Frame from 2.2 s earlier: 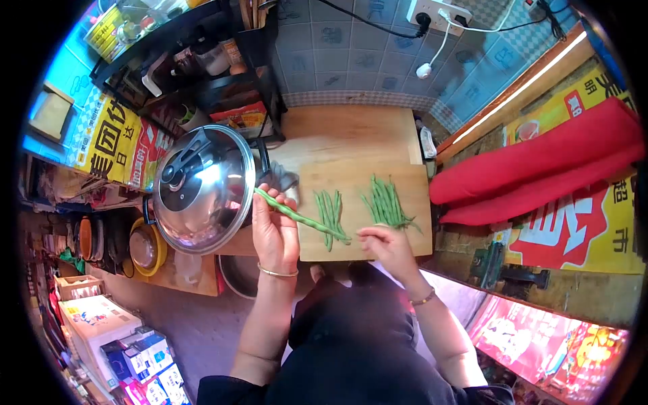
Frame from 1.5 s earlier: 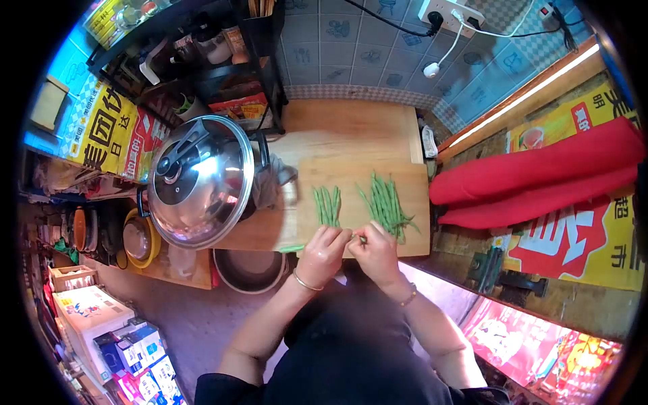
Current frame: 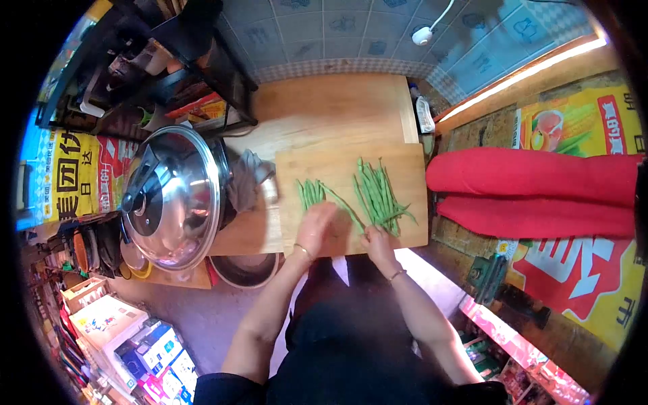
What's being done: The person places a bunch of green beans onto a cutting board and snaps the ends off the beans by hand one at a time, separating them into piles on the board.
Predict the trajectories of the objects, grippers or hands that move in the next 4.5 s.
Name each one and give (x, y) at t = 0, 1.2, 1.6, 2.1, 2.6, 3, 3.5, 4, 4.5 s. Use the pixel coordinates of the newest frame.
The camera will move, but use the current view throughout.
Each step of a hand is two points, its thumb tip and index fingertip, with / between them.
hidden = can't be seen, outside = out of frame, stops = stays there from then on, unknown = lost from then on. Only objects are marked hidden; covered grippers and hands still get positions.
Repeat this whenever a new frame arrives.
long green bean: (344, 206) (330, 242) (281, 234) (283, 249) (295, 258) (285, 279) (301, 241) (309, 213) hidden
left hand: (330, 225)/(334, 207) (327, 246)/(333, 237) (242, 217)/(250, 212) (234, 224)/(245, 217) (302, 266)/(299, 254) (330, 280)/(336, 273) (266, 205)/(270, 198) (293, 178)/(295, 175) (360, 212)/(368, 201)
right hand: (364, 236)/(367, 233) (348, 252)/(345, 253) (380, 266)/(376, 262) (329, 286)/(322, 281) (341, 282)/(338, 273) (340, 281)/(343, 276) (361, 272)/(361, 271) (421, 281)/(417, 280) (407, 258)/(403, 266)

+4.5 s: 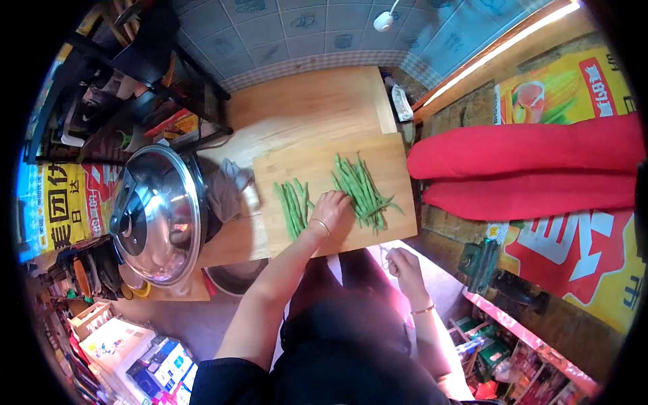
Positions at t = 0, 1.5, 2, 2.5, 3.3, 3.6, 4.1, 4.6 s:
plump green bean: (337, 185) (283, 245) (272, 273) (302, 284) (279, 264) (260, 291) (301, 292) (277, 278)
left hand: (342, 209)/(349, 197) (290, 245)/(265, 228) (323, 278)/(324, 264) (300, 261)/(301, 249) (238, 249)/(236, 233) (308, 295)/(316, 285) (289, 271)/(291, 265) (271, 264)/(285, 253)
right hand: (392, 252)/(389, 260) (328, 273)/(327, 266) (341, 278)/(342, 273) (335, 283)/(335, 277) (321, 283)/(315, 277) (327, 291)/(328, 287) (328, 288)/(327, 283) (360, 264)/(354, 255)

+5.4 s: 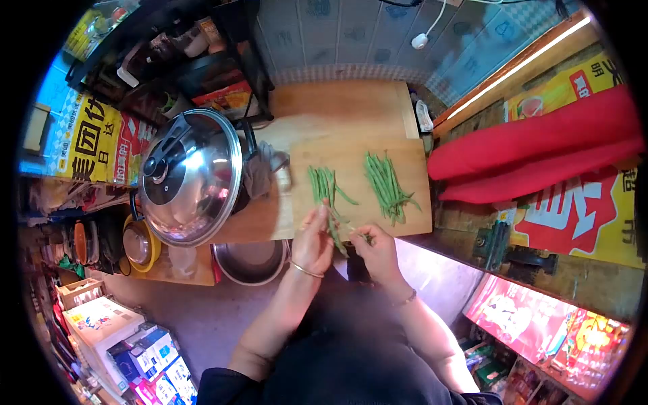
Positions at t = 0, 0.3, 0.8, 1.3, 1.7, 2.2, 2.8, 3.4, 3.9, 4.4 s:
curved green bean: (345, 195) (345, 195) (345, 195) (339, 187) (358, 209) (363, 204) (341, 182) stops
plump green bean: (334, 232) (298, 202) (303, 198) stops
arched green bean: hidden hidden hidden hidden hidden hidden (405, 196) (392, 201) (377, 210) (366, 211)
left hand: (321, 207)/(327, 202) (280, 177)/(284, 174) (304, 176)/(304, 176) (349, 207)/(357, 194) (356, 209)/(362, 200) (366, 205)/(365, 199) (380, 207)/(380, 199) (370, 209)/(368, 210) (375, 219)/(375, 202) (361, 216)/(366, 208)
right hand: (353, 235)/(352, 236) (377, 266)/(375, 267) (393, 238)/(388, 237) (389, 239)/(387, 239) (366, 206)/(367, 203) (370, 216)/(374, 216) (399, 244)/(399, 241) (421, 214)/(420, 206) (386, 213)/(381, 207) (372, 210)/(376, 207)

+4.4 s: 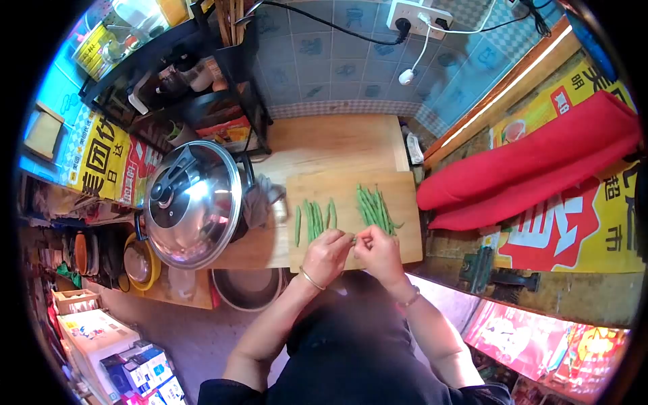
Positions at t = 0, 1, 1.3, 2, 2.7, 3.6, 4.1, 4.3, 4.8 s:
arched green bean: (351, 241) (302, 254) (333, 251) (322, 219) hidden hidden hidden hidden hidden
long green bean: hidden hidden hidden (378, 231) (378, 241) (316, 222) (302, 244) (326, 231) (331, 246)
left hand: (347, 245)/(351, 238) (342, 263)/(349, 253) (337, 244)/(339, 240) (351, 240)/(358, 232) (370, 246)/(379, 237) (258, 206)/(265, 197) (340, 257)/(347, 244) (338, 265)/(344, 255) (323, 240)/(326, 232)
right hand: (357, 240)/(361, 238) (357, 261)/(359, 256) (353, 258)/(353, 260) (380, 243)/(384, 249) (381, 241)/(380, 246) (378, 246)/(368, 241) (356, 254)/(357, 254) (355, 264)/(356, 262) (345, 258)/(347, 257)

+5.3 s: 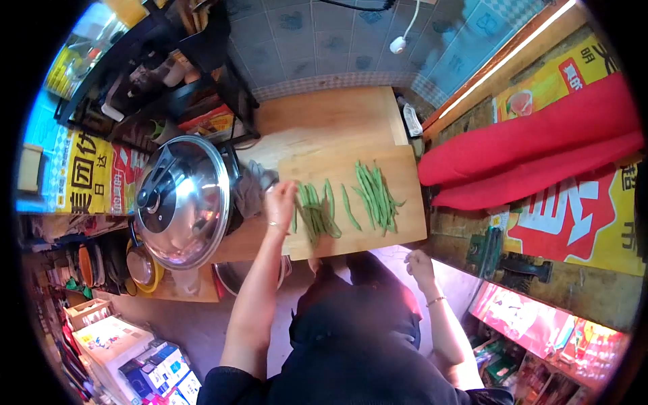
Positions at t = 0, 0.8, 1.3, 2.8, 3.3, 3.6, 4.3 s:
long green bean: (307, 216) (328, 211) stops
thick green bean: (348, 208) (373, 216) (356, 241) (342, 248) (335, 243) (304, 219) (333, 229)
left hand: (293, 186)/(295, 186) (367, 223)/(369, 213) (351, 241)/(351, 235) (328, 240)/(332, 230) (318, 214)/(322, 217) (269, 201)/(275, 198) (297, 210)/(305, 209)
right hand: (410, 258)/(406, 259) (382, 229)/(383, 225) (359, 240)/(362, 238) (364, 247)/(363, 247) (365, 245)/(362, 246) (403, 264)/(398, 267) (398, 242)/(395, 243)

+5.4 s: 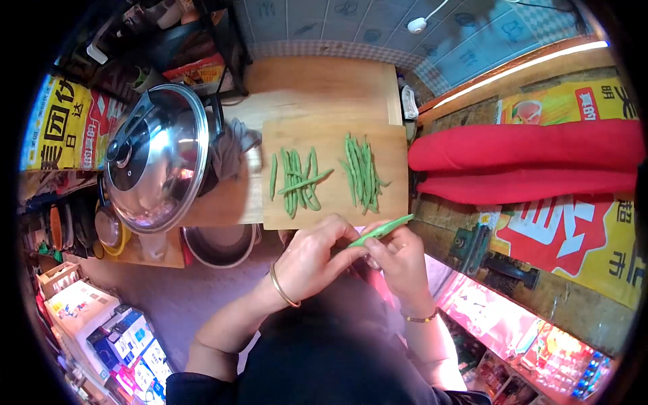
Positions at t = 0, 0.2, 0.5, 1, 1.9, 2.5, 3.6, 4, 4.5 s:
long green bean: (306, 182) (306, 182) (306, 182) (306, 182) (306, 182) (317, 160) (308, 183) stops
thick green bean: (381, 231) (385, 240) (380, 248) (370, 264) (297, 169) hidden hidden hidden hidden
slender green bean: hidden hidden hidden hidden hidden (334, 179) (329, 224) (292, 207) (306, 212)
left hand: (358, 248)/(352, 236) (360, 258)/(354, 247) (359, 263)/(358, 252) (358, 279)/(355, 262) (312, 185)/(310, 171) (323, 174)/(320, 163) (314, 234)/(326, 227) (260, 201)/(257, 195) (263, 195)/(262, 188)
right hand: (368, 237)/(366, 230) (372, 242)/(371, 239) (377, 247)/(373, 245) (385, 260)/(374, 258) (361, 238)/(361, 240) (338, 196)/(341, 197) (332, 225)/(335, 229) (377, 219)/(376, 220) (352, 222)/(342, 216)

